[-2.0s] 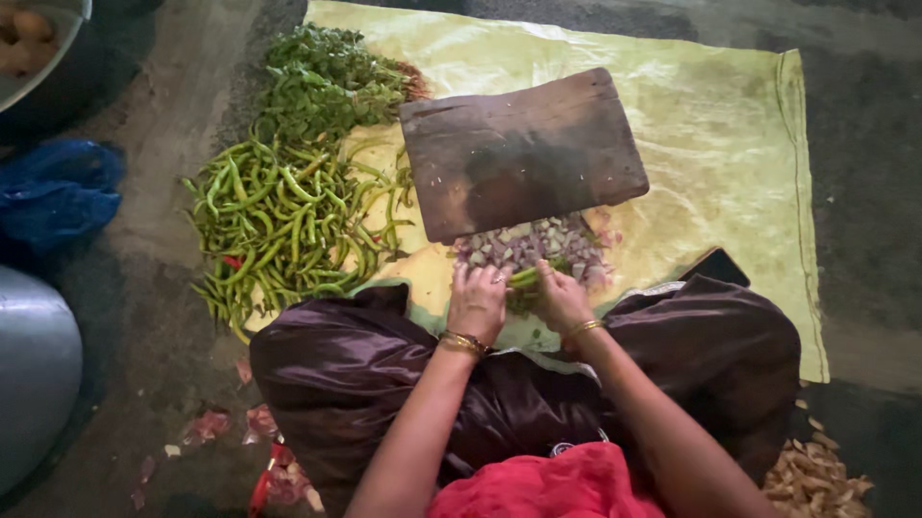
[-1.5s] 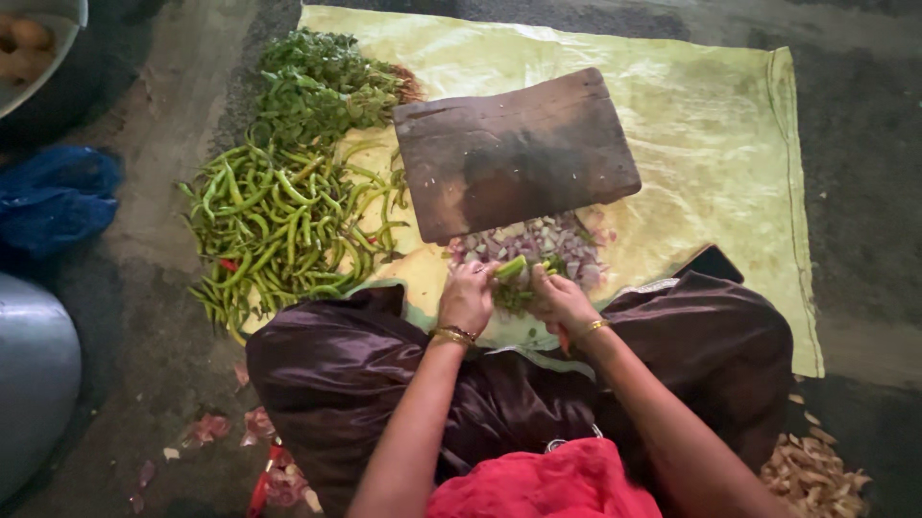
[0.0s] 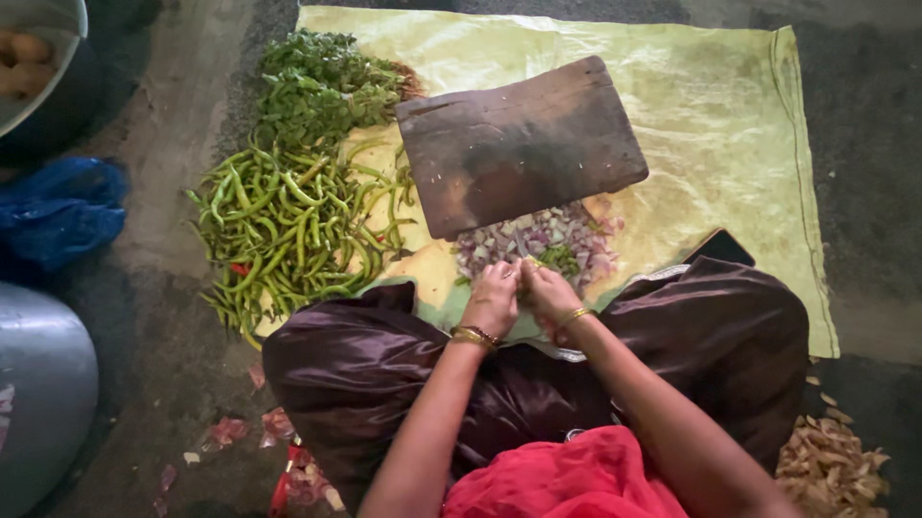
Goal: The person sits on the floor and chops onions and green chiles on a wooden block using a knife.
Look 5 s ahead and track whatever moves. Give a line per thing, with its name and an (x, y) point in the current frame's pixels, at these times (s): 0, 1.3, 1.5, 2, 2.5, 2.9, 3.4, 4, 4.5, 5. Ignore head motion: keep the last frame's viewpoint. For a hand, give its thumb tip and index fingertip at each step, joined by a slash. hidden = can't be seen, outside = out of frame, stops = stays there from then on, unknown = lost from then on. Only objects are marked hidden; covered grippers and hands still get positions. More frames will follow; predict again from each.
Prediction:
small knife with orange handle: (536, 283) (539, 292) (580, 289) (588, 305) (594, 291) (585, 280) (590, 284) stops
handful of green chiles: (524, 265) (505, 281) hidden hidden hidden hidden hidden hidden hidden hidden
handful of green chiles: hidden hidden hidden hidden hidden hidden hidden hidden (309, 194) (428, 201)
left hand: (513, 289)/(520, 267) (491, 283)/(494, 272) (381, 252)/(383, 255) (280, 234)/(275, 235) (313, 205)/(311, 191) (264, 198)/(247, 172) (284, 183)/(284, 168) (291, 210)/(274, 187) (321, 201)/(309, 188) (435, 213)/(424, 200)
right hand: (526, 260)/(517, 284) (528, 270)/(529, 299) (564, 263)/(562, 292) (604, 269)/(582, 298) (609, 261)/(585, 286) (602, 256)/(579, 278) (607, 257)/(584, 280) (609, 259)/(585, 279) (610, 259)/(586, 279) (606, 239)/(588, 268)

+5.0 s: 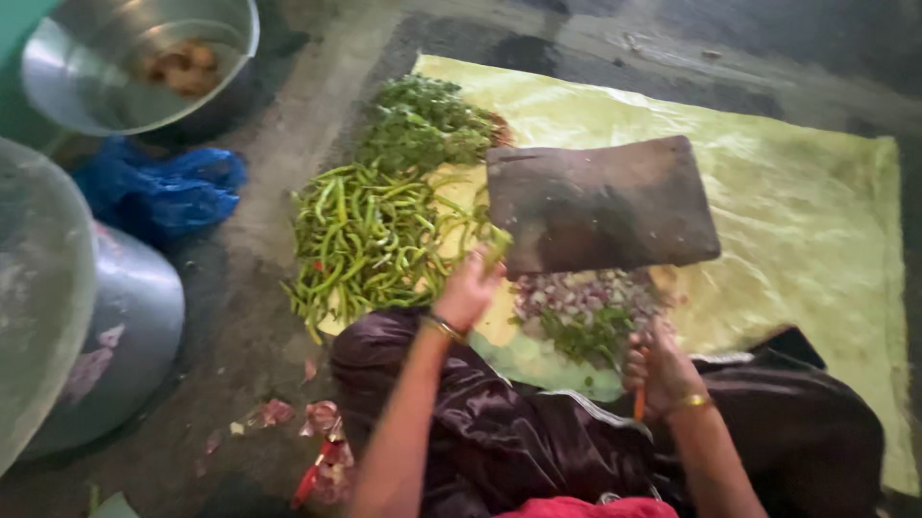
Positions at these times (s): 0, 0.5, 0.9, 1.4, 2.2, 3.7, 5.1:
small knife with orange handle: (644, 360) (588, 340) (601, 333) (606, 342) (589, 346) (599, 351) (587, 340)
handful of green chiles: (494, 250) (560, 325) (580, 337) (582, 334) (572, 326) (576, 325) (565, 316)
left hand: (499, 262)/(490, 249) (561, 339)/(568, 322) (561, 352)/(575, 323) (557, 351)/(570, 331) (547, 341)/(558, 324) (556, 334)/(565, 321) (565, 324)/(572, 319)
right hand: (661, 316)/(639, 341) (577, 326)/(567, 339) (596, 325)/(590, 351) (599, 319)/(600, 354) (576, 321)/(571, 352) (593, 324)/(597, 358) (578, 324)/(570, 345)

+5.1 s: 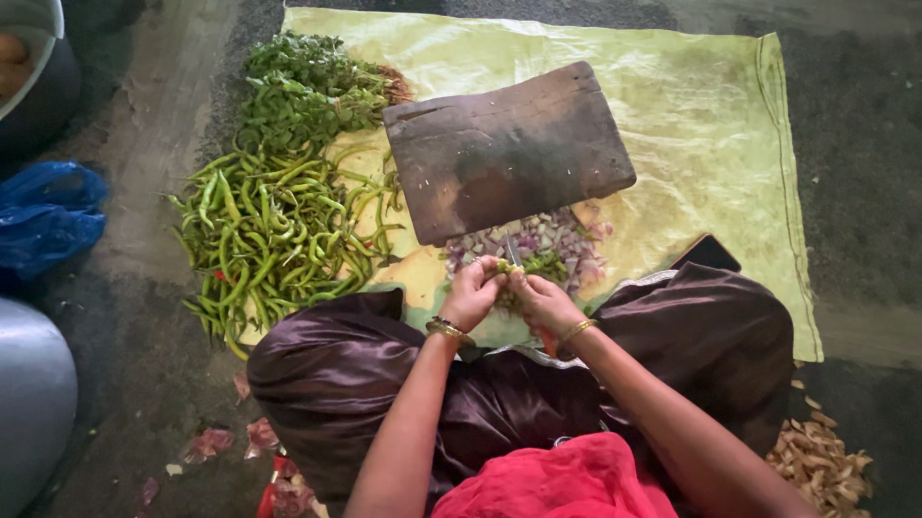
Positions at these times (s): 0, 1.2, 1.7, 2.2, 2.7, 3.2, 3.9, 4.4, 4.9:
small knife with orange handle: (527, 288) (523, 291) (542, 292) (538, 300) (535, 299) (535, 299) (563, 308) stops
handful of green chiles: (503, 268) (505, 264) (167, 309) (365, 276) hidden hidden hidden hidden hidden
left hand: (504, 276)/(510, 269) (507, 272)/(504, 266) (223, 317)/(219, 312) (350, 307)/(359, 279) (504, 292)/(514, 277) (511, 293)/(517, 286) (319, 221)/(328, 215) (341, 220)/(341, 215) (345, 212)/(348, 206)
right hand: (516, 274)/(512, 296) (518, 271)/(515, 296) (548, 256)/(534, 288) (532, 270)/(529, 300) (526, 274)/(521, 298) (526, 276)/(520, 300) (579, 271)/(562, 307) (583, 279)/(562, 307) (587, 281)/(566, 308)

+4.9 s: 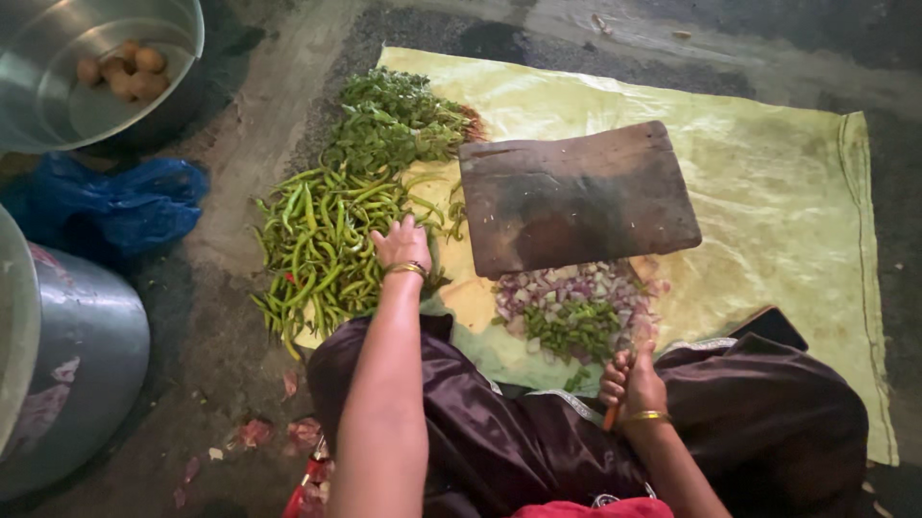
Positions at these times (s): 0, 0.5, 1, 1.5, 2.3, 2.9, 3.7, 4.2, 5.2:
small knife with orange handle: (627, 367) (630, 363) (628, 362) (625, 363) (623, 368) (592, 348) (608, 330) (620, 331) (612, 352)
handful of green chiles: hidden hidden hidden (425, 218) (399, 188) (517, 257) (558, 298) (589, 322) (579, 302)
left hand: (416, 244)/(418, 238) (398, 239)/(397, 223) (449, 268)/(434, 261) (419, 224)/(414, 211) (417, 196)/(407, 191) (513, 285)/(518, 274) (544, 314)/(552, 293) (576, 339)/(576, 318) (559, 316)/(563, 305)
right hand: (649, 340)/(623, 365) (654, 335)/(628, 361) (653, 335)/(626, 359) (651, 336)/(624, 360) (646, 341)/(620, 363) (589, 324)/(581, 336) (598, 304)/(599, 335) (609, 307)/(595, 337) (605, 313)/(602, 344)

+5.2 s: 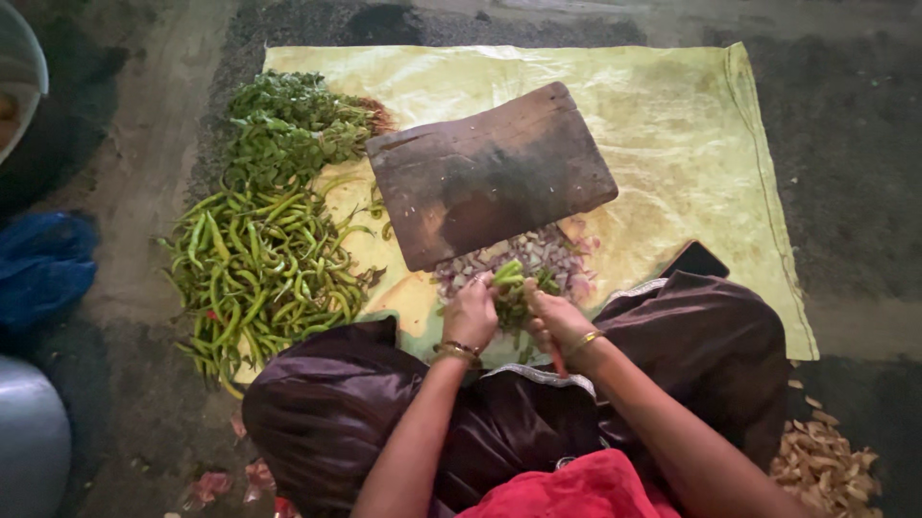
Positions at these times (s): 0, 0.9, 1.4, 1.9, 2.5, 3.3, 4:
small knife with orange handle: (545, 317) (531, 313) (525, 310) (524, 306) (535, 304) (525, 283) (526, 297)
left hand: (489, 292)/(492, 281) (495, 300)/(500, 286) (491, 297)/(496, 286) (511, 298)/(507, 282) (497, 300)/(505, 282) (505, 281)/(514, 281) (509, 278)/(511, 271)
right hand: (531, 280)/(534, 311) (519, 288)/(519, 316) (516, 289)/(514, 323) (518, 282)/(514, 312) (527, 281)/(523, 313) (516, 279)/(515, 302) (520, 277)/(510, 304)

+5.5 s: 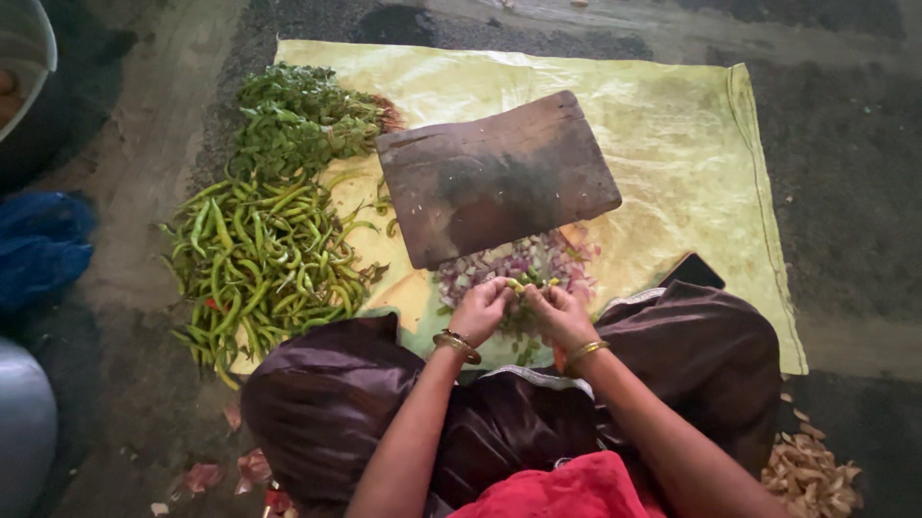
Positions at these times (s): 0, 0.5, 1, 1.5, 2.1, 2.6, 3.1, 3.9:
small knife with orange handle: (553, 304) (560, 301) (566, 286) (548, 298) (526, 315) (520, 306) (526, 305) (538, 312)
handful of green chiles: (516, 286) (527, 284) (495, 269) (510, 275) (510, 290) (490, 265) (494, 269) hidden
left hand: (510, 290)/(517, 288) (522, 292)/(528, 281) (501, 272)/(506, 281) (509, 278)/(511, 281) (500, 273)/(500, 270) (492, 266)/(493, 270) (497, 270)/(495, 269) (522, 301)/(529, 297)
right hand: (533, 286)/(530, 302) (541, 282)/(536, 292) (544, 274)/(547, 288) (534, 277)/(530, 287) (528, 279)/(528, 314) (509, 285)/(503, 305) (523, 281)/(522, 310) (536, 290)/(535, 320)

